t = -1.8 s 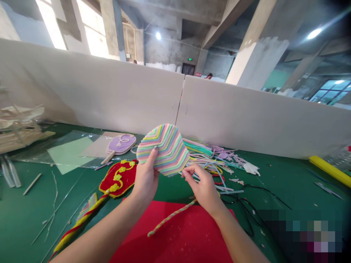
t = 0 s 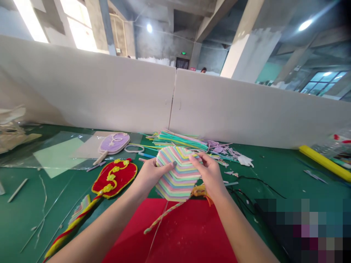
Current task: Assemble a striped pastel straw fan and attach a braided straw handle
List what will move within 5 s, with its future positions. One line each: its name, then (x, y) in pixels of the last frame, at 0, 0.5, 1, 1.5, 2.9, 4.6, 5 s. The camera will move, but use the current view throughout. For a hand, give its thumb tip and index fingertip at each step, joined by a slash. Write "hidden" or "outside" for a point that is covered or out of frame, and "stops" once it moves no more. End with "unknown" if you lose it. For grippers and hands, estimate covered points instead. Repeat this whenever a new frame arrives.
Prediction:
striped pastel fan: (178, 172) (177, 174) (175, 174) (175, 166) (188, 178) (176, 157) (176, 153)
left hand: (177, 165)/(175, 162) (177, 166)/(175, 163) (176, 167)/(175, 163) (171, 159)/(169, 156) (137, 137)/(150, 136) (145, 139)/(161, 142) (169, 158)/(169, 153)
right hand: (191, 157)/(191, 160) (185, 164)/(182, 158) (184, 164)/(180, 159) (189, 158)/(185, 153) (198, 166)/(199, 169) (197, 159)/(197, 163) (192, 159)/(191, 162)

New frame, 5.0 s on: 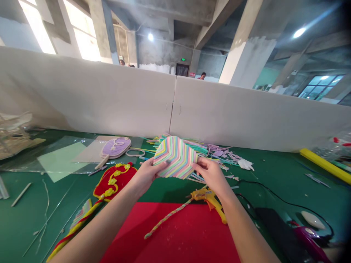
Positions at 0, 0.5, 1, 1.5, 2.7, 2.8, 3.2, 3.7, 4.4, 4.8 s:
striped pastel fan: (176, 157) (167, 151) (167, 152) (171, 166) (157, 184) (152, 181) (141, 169) (138, 172) (159, 183) (164, 188)
braided pastel handle: (167, 217) (167, 217) (167, 217) (167, 217) (167, 217) (166, 217) (189, 169) (206, 136) hidden hidden
yellow hot glue gun: (210, 200) (210, 200) (210, 200) (210, 200) (210, 200) (210, 200) (210, 200) (210, 200) (209, 196) (219, 182)
left hand: (169, 162)/(169, 157) (163, 155)/(162, 152) (160, 155)/(160, 152) (164, 158)/(166, 158) (159, 195)/(156, 186) (155, 190)/(151, 183) (144, 182)/(142, 178) (141, 183)/(139, 176) (158, 195)/(157, 188) (163, 199)/(162, 189)
right hand: (192, 163)/(191, 166) (194, 163)/(193, 169) (195, 165)/(195, 172) (189, 165)/(187, 167) (181, 200)/(177, 200) (181, 211)/(176, 206) (188, 182)/(188, 183) (204, 144)/(202, 139) (213, 203)/(218, 205) (224, 192)/(226, 194)

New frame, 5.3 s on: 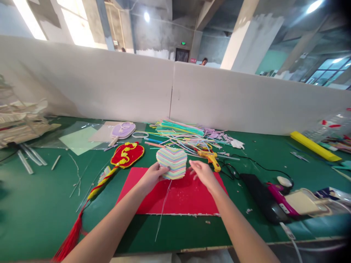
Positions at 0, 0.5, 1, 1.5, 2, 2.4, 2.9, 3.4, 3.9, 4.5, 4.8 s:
striped pastel fan: (172, 162) (175, 161) (182, 156) (184, 158) (189, 154) (191, 152) (186, 154) stops
left hand: (171, 168)/(171, 163) (169, 164)/(169, 160) (172, 169)/(174, 171) (174, 174)/(175, 172) (171, 169)/(174, 171) (171, 169)/(176, 170) (167, 168)/(172, 169) (169, 169)/(174, 171) (172, 170)/(175, 173) (178, 170)/(175, 176) (178, 171)/(176, 179)
right hand: (191, 162)/(190, 165) (184, 160)/(182, 160) (190, 157)/(190, 153) (183, 164)/(180, 158) (179, 165)/(182, 153) (178, 165)/(184, 153) (177, 166)/(178, 160) (176, 165)/(178, 159) (176, 165)/(178, 159) (176, 166)/(178, 159) (176, 168)/(177, 160)

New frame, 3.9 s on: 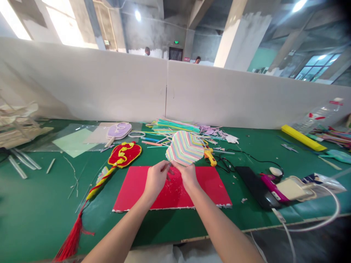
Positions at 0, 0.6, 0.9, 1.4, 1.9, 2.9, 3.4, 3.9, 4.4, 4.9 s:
striped pastel fan: (185, 149) (183, 149) (182, 150) (174, 154) (172, 153) (170, 161) (174, 167) (172, 168) (165, 166) (170, 160)
left hand: (169, 166)/(173, 168) (175, 166)/(173, 172) (175, 166)/(174, 175) (169, 162)/(167, 162) (170, 164)/(167, 161) (168, 162)/(166, 161) (172, 166)/(170, 165) (168, 162)/(167, 162) (161, 158)/(160, 157) (167, 163)/(166, 160)
right hand: (173, 161)/(175, 155) (173, 162)/(175, 156) (173, 164)/(174, 157) (171, 170)/(169, 161) (172, 165)/(170, 160) (175, 162)/(173, 157) (184, 155)/(181, 154) (182, 156)/(180, 153) (175, 163)/(171, 160) (176, 162)/(174, 158)

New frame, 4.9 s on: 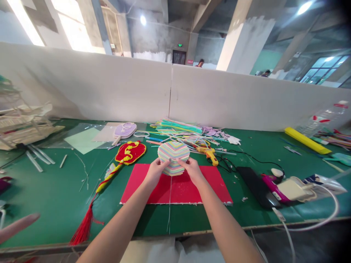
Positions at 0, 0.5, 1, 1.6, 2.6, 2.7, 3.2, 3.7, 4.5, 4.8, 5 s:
striped pastel fan: (173, 158) (173, 156) (177, 152) (179, 146) (178, 146) (178, 146) (178, 147) (180, 146) (180, 145) (181, 145) (178, 146)
left hand: (170, 160)/(169, 158) (175, 164)/(172, 162) (177, 166)/(175, 167) (179, 160)/(178, 163) (180, 158)/(180, 162) (180, 159)/(180, 162) (180, 158)/(179, 163) (181, 158)/(181, 165) (180, 157)/(180, 165) (181, 156)/(181, 162) (177, 152)/(177, 158)
right hand: (179, 160)/(177, 156) (178, 161)/(177, 156) (180, 158)/(180, 156) (181, 153)/(181, 152) (180, 152)/(181, 147) (179, 153)/(180, 147) (180, 153)/(181, 147) (181, 153)/(182, 147) (180, 152)/(182, 147) (180, 153)/(182, 147) (178, 155)/(180, 149)

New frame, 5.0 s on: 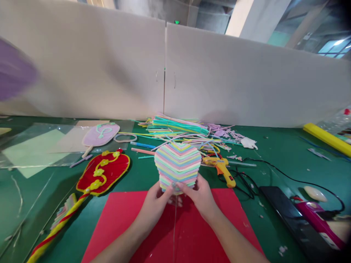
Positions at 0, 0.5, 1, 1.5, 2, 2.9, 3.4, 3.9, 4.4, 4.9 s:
striped pastel fan: (178, 167) (174, 180) (173, 183) (175, 191) (178, 198) (177, 206) (174, 191) (174, 192) (174, 201) (175, 197)
left hand: (177, 183)/(176, 186) (170, 181)/(171, 178) (171, 180)/(170, 178) (171, 180)/(170, 179) (170, 180)/(171, 179) (167, 179)/(170, 177) (165, 179)/(169, 175) (163, 176)/(168, 174) (164, 175)/(165, 174) (162, 178)/(163, 167)
right hand: (179, 185)/(180, 170) (185, 178)/(180, 172) (184, 179)/(180, 171) (190, 175)/(184, 170) (192, 174)/(190, 178) (189, 176)/(187, 182) (191, 175)/(191, 183) (189, 177)/(182, 173) (189, 175)/(187, 180) (187, 175)/(185, 175)

